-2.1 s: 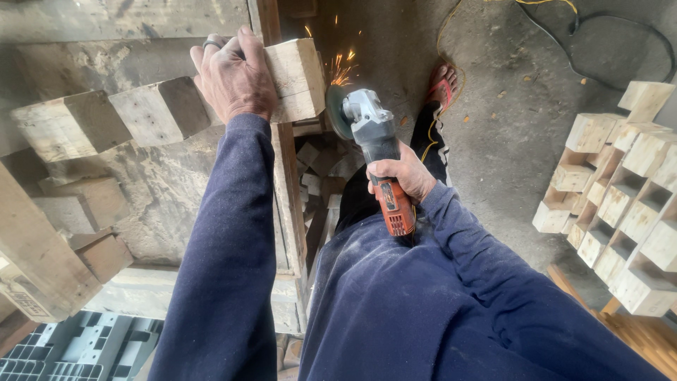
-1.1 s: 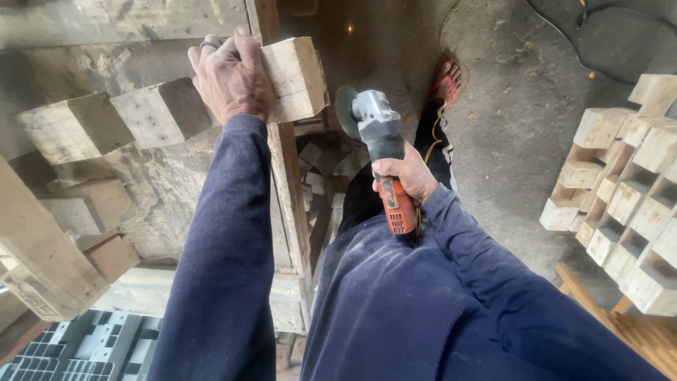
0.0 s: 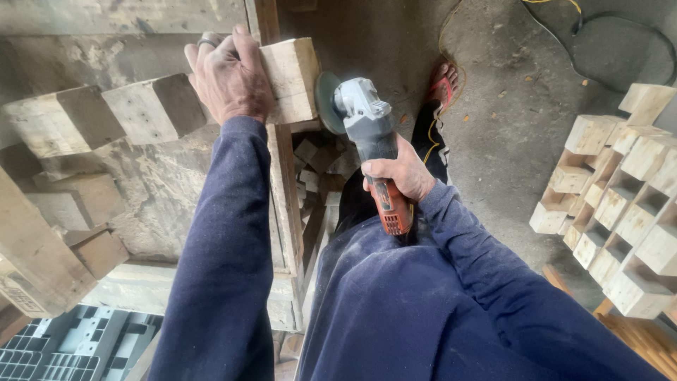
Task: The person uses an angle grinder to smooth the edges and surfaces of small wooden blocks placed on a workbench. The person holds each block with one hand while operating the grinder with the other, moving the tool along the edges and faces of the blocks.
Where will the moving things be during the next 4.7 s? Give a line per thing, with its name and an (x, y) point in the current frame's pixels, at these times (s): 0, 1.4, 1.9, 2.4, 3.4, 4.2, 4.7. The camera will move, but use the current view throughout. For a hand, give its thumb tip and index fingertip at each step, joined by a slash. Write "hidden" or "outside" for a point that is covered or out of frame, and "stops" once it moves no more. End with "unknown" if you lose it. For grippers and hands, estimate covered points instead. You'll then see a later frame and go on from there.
orange and grey angle grinder: (378, 149) (395, 131) (386, 117) (373, 112) (379, 115) (381, 157) (377, 163)
wooden pallet plank with three blocks: (164, 107) (149, 103) (145, 108) (148, 108) (152, 105) (162, 108) (160, 108)
right hand: (370, 167)/(366, 144) (386, 146)/(380, 123) (379, 130)/(377, 117) (368, 124)/(365, 105) (368, 129)/(365, 105) (369, 173)/(367, 147) (368, 180)/(367, 152)

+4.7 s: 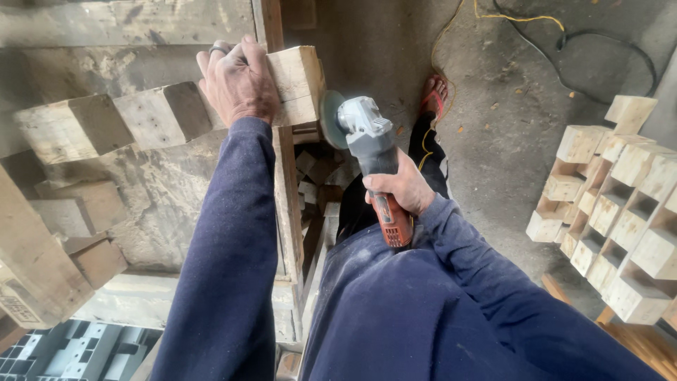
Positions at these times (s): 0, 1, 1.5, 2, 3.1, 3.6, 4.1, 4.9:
orange and grey angle grinder: (379, 166) (383, 142) (385, 143) (381, 135) (377, 109) (378, 140) (380, 134) (381, 140)
right hand: (371, 182)/(369, 156) (376, 157)/(373, 142) (376, 158)/(376, 136) (372, 151)/(368, 126) (371, 125)/(367, 108) (369, 157)/(367, 134) (370, 153)/(368, 129) (373, 150)/(373, 138)

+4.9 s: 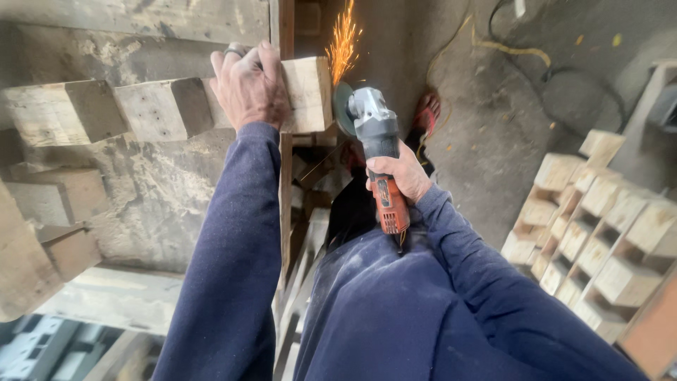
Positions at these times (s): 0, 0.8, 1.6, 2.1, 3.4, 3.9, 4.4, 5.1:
orange and grey angle grinder: (381, 153) outside outside outside outside outside outside outside
wooden pallet plank with three blocks: (171, 108) (162, 115) (162, 115) (162, 109) (164, 113) (144, 125) (121, 139) (15, 192)
left hand: (266, 46)/(268, 78) (419, 135)/(353, 84) (300, 27)/(232, 8) (256, 60)/(225, 91) (233, 78)/(225, 108) unknown
right hand: (373, 163)/(373, 150) (339, 16)/(336, 4) outside outside outside outside outside outside

